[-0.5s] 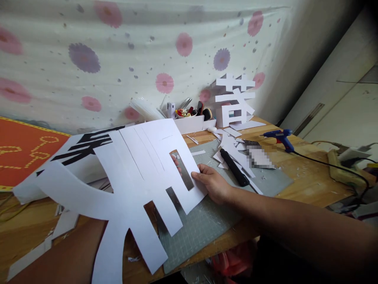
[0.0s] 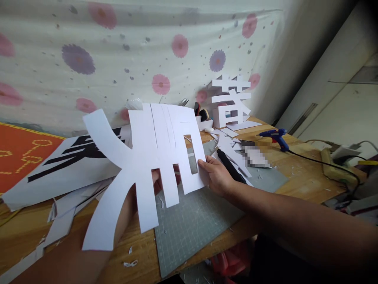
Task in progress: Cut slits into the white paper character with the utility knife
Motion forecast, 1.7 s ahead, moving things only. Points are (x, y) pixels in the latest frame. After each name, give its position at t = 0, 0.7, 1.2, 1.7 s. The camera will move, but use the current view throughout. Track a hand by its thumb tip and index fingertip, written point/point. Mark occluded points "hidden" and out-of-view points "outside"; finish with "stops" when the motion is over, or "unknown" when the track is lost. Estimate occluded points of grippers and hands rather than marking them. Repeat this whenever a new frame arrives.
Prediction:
white paper character cutout: (151, 158) (158, 141) (159, 133) (184, 132)
right hand: (195, 161)/(196, 161) (202, 153)/(205, 158) (202, 150)/(205, 155) (227, 136)/(235, 123)

